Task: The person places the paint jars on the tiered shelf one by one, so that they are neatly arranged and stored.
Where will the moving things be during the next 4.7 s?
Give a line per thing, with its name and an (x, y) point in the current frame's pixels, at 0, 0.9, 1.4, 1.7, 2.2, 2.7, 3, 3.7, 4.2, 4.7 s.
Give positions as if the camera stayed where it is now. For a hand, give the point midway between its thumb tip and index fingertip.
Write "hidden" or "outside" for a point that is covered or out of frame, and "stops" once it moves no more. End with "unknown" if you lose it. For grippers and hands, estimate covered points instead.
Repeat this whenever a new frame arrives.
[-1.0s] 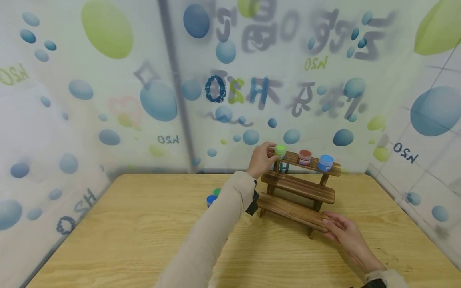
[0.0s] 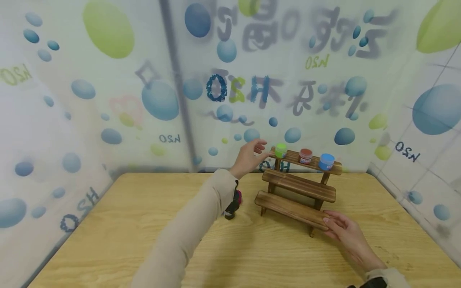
left hand: (265, 148) (234, 181) (218, 196) (210, 196) (207, 197) (208, 199) (209, 199) (210, 201) (208, 199) (207, 198)

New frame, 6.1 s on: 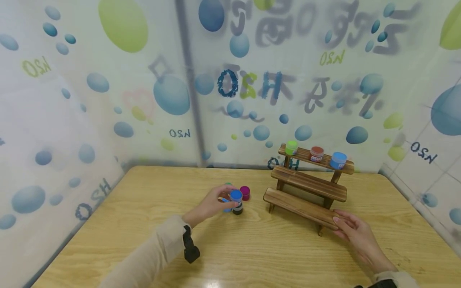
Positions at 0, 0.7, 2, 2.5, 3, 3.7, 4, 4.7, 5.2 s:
dark blue paint jar: (236, 197) (271, 214) (321, 186) (324, 182) (329, 183) stops
left hand: (235, 197) (269, 214) (321, 186) (323, 181) (328, 183) (327, 183) (327, 184) (323, 179) (307, 183)

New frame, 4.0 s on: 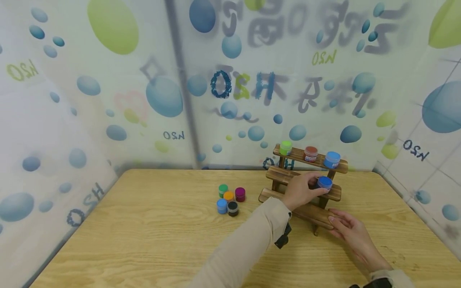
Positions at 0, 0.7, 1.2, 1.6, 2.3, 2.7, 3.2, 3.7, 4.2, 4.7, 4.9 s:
left hand: (322, 183) (317, 179) (301, 183) (280, 195) (235, 193) (222, 195) (220, 201) stops

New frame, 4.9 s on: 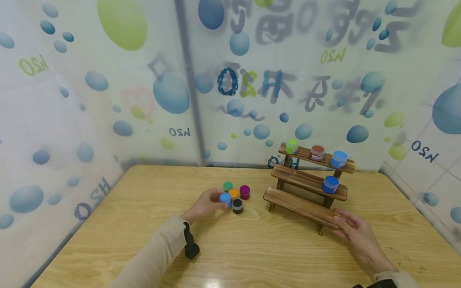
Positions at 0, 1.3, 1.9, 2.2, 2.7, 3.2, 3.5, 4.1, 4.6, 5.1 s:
light blue paint jar: (225, 199) (243, 200) (270, 196) (283, 194) (300, 185) (302, 175) (306, 173) (310, 177) stops
left hand: (224, 201) (242, 201) (270, 197) (282, 197) (298, 186) (301, 176) (305, 175) (308, 177) stops

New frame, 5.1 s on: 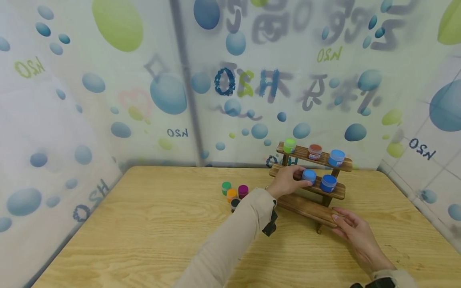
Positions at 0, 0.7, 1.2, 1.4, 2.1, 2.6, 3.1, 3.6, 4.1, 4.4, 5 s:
left hand: (306, 177) (300, 176) (287, 178) (274, 183) (243, 190) (234, 199) (232, 204) stops

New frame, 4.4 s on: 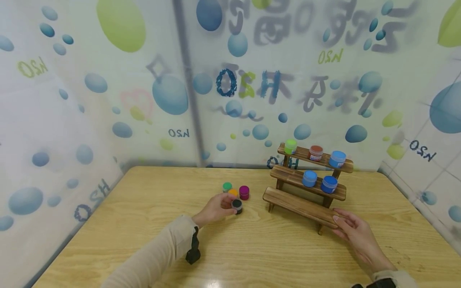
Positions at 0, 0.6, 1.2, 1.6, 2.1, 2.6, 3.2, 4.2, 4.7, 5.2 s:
black paint jar: (237, 206) (238, 206) (238, 206) (239, 207) (236, 206) (235, 203) (243, 198) (269, 182) (279, 169) (286, 168)
left hand: (233, 206) (234, 206) (235, 207) (235, 207) (234, 206) (232, 204) (242, 198) (267, 181) (277, 169) (283, 169)

